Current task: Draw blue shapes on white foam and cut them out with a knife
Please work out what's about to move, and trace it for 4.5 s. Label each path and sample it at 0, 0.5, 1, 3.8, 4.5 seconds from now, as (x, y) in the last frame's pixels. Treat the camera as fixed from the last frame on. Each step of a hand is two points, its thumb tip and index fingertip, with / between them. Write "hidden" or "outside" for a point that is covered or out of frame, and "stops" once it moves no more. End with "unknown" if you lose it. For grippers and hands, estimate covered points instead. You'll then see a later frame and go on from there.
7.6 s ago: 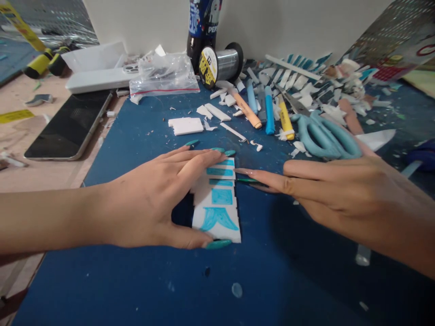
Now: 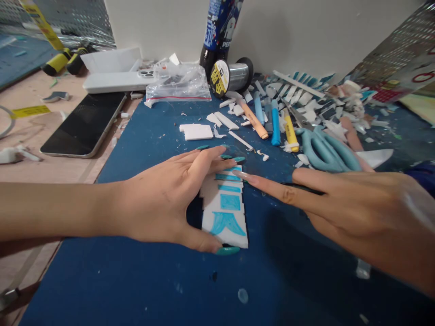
green craft knife: (282, 185) (282, 183) hidden (270, 175) (270, 177)
left hand: (222, 251)/(231, 148) (226, 252)/(229, 151) (219, 247)/(235, 154) (229, 245)/(223, 147) (229, 248)/(223, 144)
right hand: (307, 192)/(254, 175) (307, 182)/(243, 177) unknown

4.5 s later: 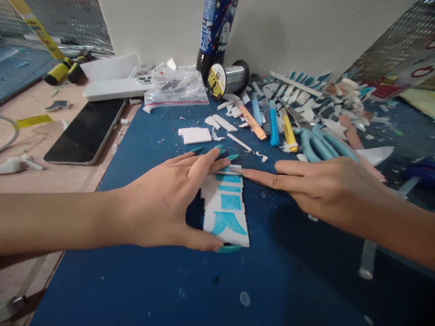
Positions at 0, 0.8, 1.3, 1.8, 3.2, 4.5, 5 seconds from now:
green craft knife: (269, 178) (276, 179) (273, 174) (270, 170) (268, 171) (289, 175) (274, 177)
white foam piece with blue stripes: (226, 194) (227, 194) (227, 194) (227, 190) (227, 191) (230, 200) (230, 202)
white foam piece with blue fishtail: (227, 226) (228, 226) (227, 228) (228, 224) (228, 225) (230, 239) (228, 240)
left hand: (229, 252)/(221, 147) (223, 252)/(232, 152) (215, 250)/(227, 147) (228, 249)/(220, 144) (214, 247)/(221, 149) (211, 270)/(235, 154) (220, 281)/(233, 206)
right hand: (293, 176)/(244, 170) (308, 174)/(259, 167) unknown

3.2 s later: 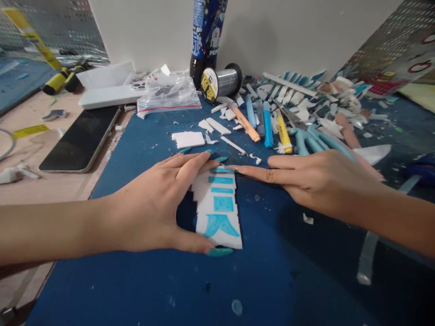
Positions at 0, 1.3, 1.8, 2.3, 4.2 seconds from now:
green craft knife: (262, 173) (281, 177) (267, 180) (254, 182) (273, 180)
white foam piece with blue stripes: (219, 195) (220, 204) stops
white foam piece with blue fishtail: (220, 229) (220, 244) (217, 246) (217, 244) (221, 245)
left hand: (207, 252)/(213, 153) (203, 276)/(224, 158) (209, 288)/(222, 211) (209, 285)/(222, 213) (210, 282)/(234, 220)
right hand: (278, 170)/(234, 169) (319, 178)/(284, 168) unknown

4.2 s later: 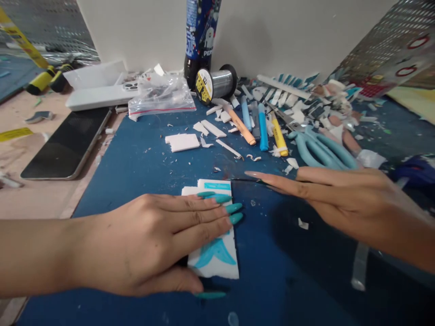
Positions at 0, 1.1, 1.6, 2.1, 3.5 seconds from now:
green craft knife: (268, 185) hidden hidden (294, 155) (259, 221)
white foam piece with blue stripes: (216, 212) (212, 212) (214, 216) (216, 209) (214, 201)
white foam piece with blue fishtail: (215, 255) (213, 255) (213, 256) (215, 244) (212, 236)
left hand: (204, 296)/(229, 228) (208, 291)/(231, 224) (202, 279)/(242, 209) (205, 263)/(213, 170) (203, 259)/(215, 169)

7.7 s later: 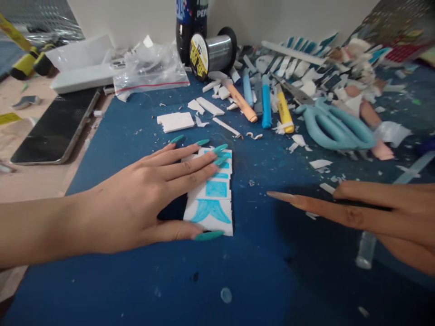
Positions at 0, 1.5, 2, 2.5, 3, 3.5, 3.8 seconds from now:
green craft knife: hidden hidden hidden (261, 144) (298, 139) (308, 135) (307, 142)
white foam piece with blue stripes: (213, 179) (214, 180) (202, 151) (197, 149) (241, 148) (244, 142) (246, 143)
white foam piece with blue fishtail: (210, 215) (212, 214) (206, 186) (203, 189) (218, 200) (214, 204) (210, 197)
left hand: (198, 227)/(224, 166) (204, 233)/(218, 157) (207, 213)/(197, 125) (197, 205)/(191, 99) (208, 209)/(178, 118) (222, 198)/(197, 153) (215, 189)/(199, 155)

